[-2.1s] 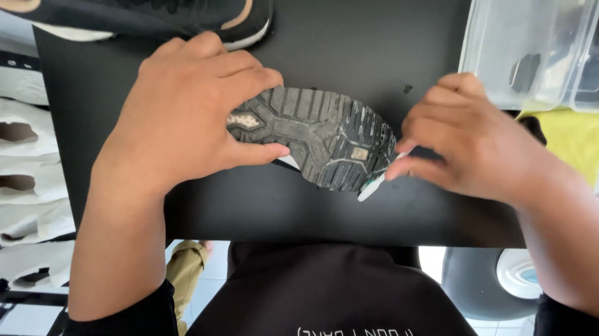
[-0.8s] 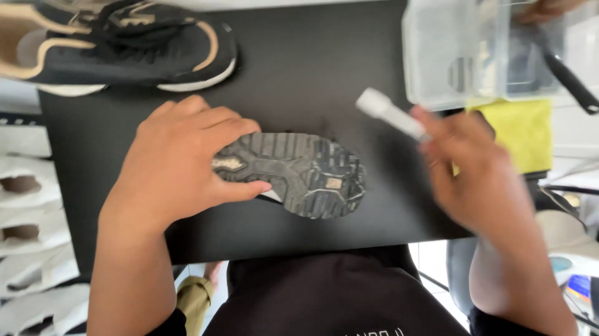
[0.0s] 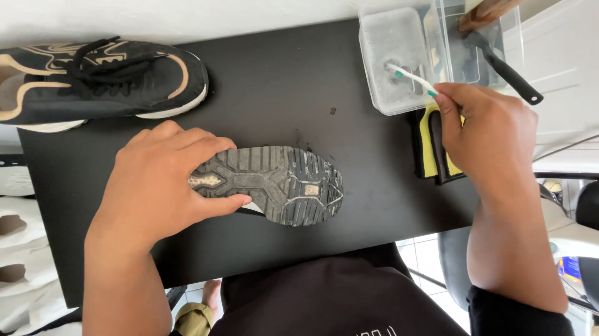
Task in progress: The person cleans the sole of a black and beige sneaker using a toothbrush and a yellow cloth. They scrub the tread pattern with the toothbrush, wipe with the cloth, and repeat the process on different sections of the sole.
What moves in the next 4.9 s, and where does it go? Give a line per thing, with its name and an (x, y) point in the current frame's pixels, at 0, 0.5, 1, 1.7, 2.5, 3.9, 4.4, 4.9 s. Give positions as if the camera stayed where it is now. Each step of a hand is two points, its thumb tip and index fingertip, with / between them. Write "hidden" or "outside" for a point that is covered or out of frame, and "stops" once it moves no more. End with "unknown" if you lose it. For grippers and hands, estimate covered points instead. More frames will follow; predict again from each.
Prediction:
black and beige sneaker with treaded sole: (229, 180) (232, 180) (236, 179) (234, 181) (245, 189) (287, 94) (305, 103) (306, 105)
white and green toothbrush: (431, 91) (447, 114) (419, 148) (354, 163) (338, 185) (342, 166) (380, 165) (362, 180)
left hand: (244, 199)/(231, 150) (250, 200)/(234, 150) (249, 199)/(233, 147) (248, 201)/(236, 152) (260, 235)/(247, 154) (324, 204)/(256, 135) (316, 212)/(266, 147) (320, 217)/(266, 148)
right hand: (445, 94)/(440, 90) (454, 122)/(456, 112) (435, 147)/(421, 153) (359, 165)/(352, 163) (341, 183)/(343, 185) (347, 167)/(348, 166) (389, 168)/(388, 162) (367, 181)/(367, 179)

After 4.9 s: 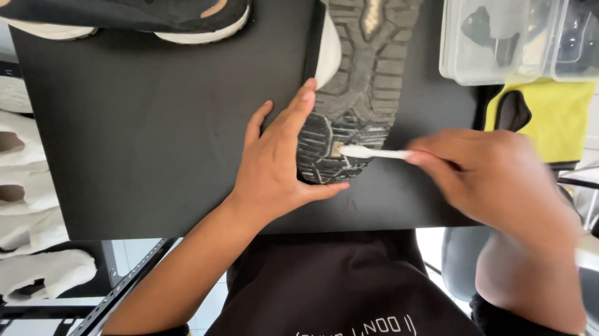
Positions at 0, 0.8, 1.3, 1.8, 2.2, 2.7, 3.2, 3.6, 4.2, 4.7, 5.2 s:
white and green toothbrush: (408, 155) (388, 170) (388, 172) (398, 169) (384, 178) (379, 173) (381, 186) (384, 180) (380, 158) (395, 136) (358, 138)
left hand: (349, 187)/(308, 97) (351, 184)/(308, 96) (329, 192)/(311, 100) (332, 189)/(312, 100) (329, 191)/(312, 100) (335, 192)/(311, 102) (332, 152)/(311, 100) (333, 148)/(311, 100) (341, 213)/(311, 98) (342, 195)/(315, 100) (343, 192)/(312, 99)
right hand: (416, 157)/(413, 155) (391, 171)/(390, 167) (395, 176)/(396, 171) (410, 168)/(411, 167) (392, 179)/(409, 182) (387, 174)/(395, 175) (387, 187)/(392, 186) (391, 181)/(398, 182) (386, 161)/(397, 159) (405, 139)/(425, 144) (363, 139)/(392, 154)

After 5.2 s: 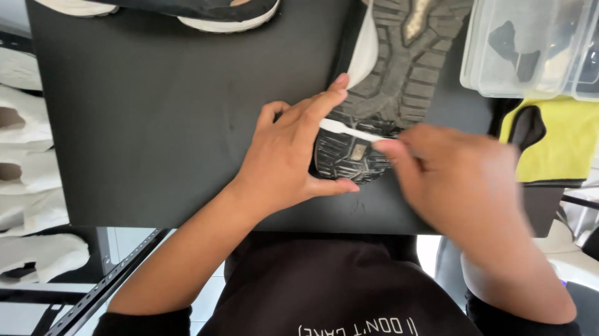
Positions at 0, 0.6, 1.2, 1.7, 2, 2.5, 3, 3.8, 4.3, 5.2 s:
white and green toothbrush: (379, 140) (388, 158) (384, 175) (382, 186) (385, 187) (424, 183) (408, 174) (460, 145) (422, 151) (386, 156)
left hand: (357, 193)/(338, 97) (356, 194)/(353, 92) (361, 191)/(348, 90) (358, 190)/(347, 90) (350, 196)/(343, 91) (352, 190)/(347, 93) (350, 193)/(347, 91) (350, 190)/(348, 93) (345, 195)/(346, 92) (350, 192)/(345, 92)
right hand: (384, 142)/(412, 158) (391, 161)/(416, 169) (387, 178)/(409, 184) (386, 188)/(419, 205) (391, 191)/(417, 199) (428, 187)/(443, 192) (412, 179)/(425, 185) (455, 149)/(466, 159) (426, 157)/(444, 167) (386, 163)/(415, 170)

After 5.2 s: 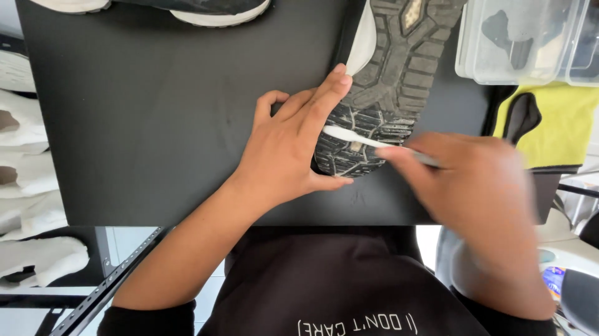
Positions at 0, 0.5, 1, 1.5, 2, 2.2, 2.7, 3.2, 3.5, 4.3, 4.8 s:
white and green toothbrush: (384, 146) (441, 159) (430, 164) (420, 171) (382, 170) (401, 162) (410, 149) (404, 154) (402, 151) (429, 135) (389, 139)
right hand: (383, 153)/(413, 159) (446, 165)/(459, 174) (431, 172)/(448, 177) (422, 177)/(448, 183) (378, 176)/(405, 180) (403, 170)/(422, 172) (413, 156)/(420, 157) (396, 161)/(416, 149) (390, 156)/(416, 146) (427, 140)/(446, 142) (383, 138)/(430, 165)

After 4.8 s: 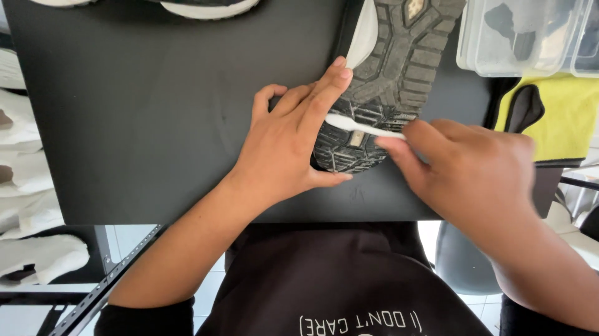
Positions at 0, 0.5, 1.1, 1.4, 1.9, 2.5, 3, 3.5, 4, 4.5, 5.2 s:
black and beige sneaker with treaded sole: (405, 40) (391, 39) (385, 42) (389, 45) (392, 41) (396, 42) stops
white and green toothbrush: (391, 134) outside outside stops
yellow cloth with black trim: (545, 117) (545, 117) (545, 117) (549, 110) (406, 104) (406, 124) (357, 117) (419, 150) (368, 145) (356, 162) (344, 178)
left hand: (347, 180)/(342, 76) (346, 177)/(338, 79) (347, 184)/(334, 82) (347, 192)/(342, 81) (349, 186)/(340, 83) (352, 186)/(343, 82) (365, 168)/(318, 74) (349, 185)/(351, 85) (351, 182)/(348, 86) (361, 179)/(348, 85) (344, 136)/(347, 92)
right hand: (385, 133)/(432, 160) outside outside (508, 127)/(561, 103) (409, 149)/(396, 94) (385, 138)/(395, 117) (330, 129)/(334, 117) (415, 164)/(418, 167) (348, 164)/(354, 143) (343, 178)/(331, 165) (323, 189)/(314, 179)

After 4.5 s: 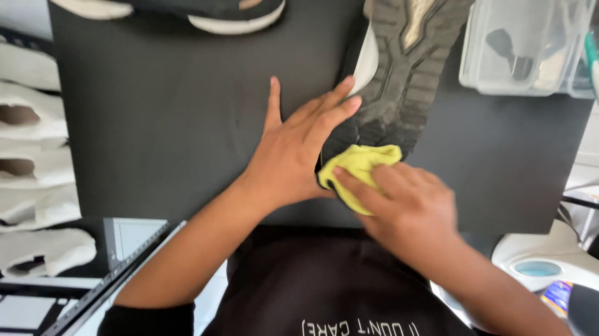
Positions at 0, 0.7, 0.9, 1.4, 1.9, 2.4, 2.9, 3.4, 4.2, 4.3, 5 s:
black and beige sneaker with treaded sole: (402, 64) (402, 67) (403, 68) (386, 67) (404, 82) (405, 83) (407, 83) (408, 78) (407, 83) stops
yellow cloth with black trim: (359, 172) (346, 188) (335, 183) (380, 206) (422, 192) (386, 198) (379, 195) (407, 159) (359, 176) (361, 177) (405, 148)
left hand: (364, 190)/(355, 101) (349, 148)/(353, 107) (351, 144)/(354, 110) (342, 150)/(340, 112) (362, 163)/(359, 121) (365, 163)/(356, 124) (364, 162)/(359, 125) (360, 212)/(359, 125) (373, 197)/(358, 124) (367, 203)/(357, 125) (357, 209)/(354, 127)
right hand: (347, 188)/(335, 175) (328, 197)/(320, 187) (316, 187)/(321, 211) (375, 229)/(368, 207) (413, 203)/(414, 192) (390, 205)/(380, 189) (374, 207)/(375, 188) (403, 171)/(401, 149) (350, 179)/(339, 169) (345, 185)/(341, 172) (396, 154)/(400, 131)

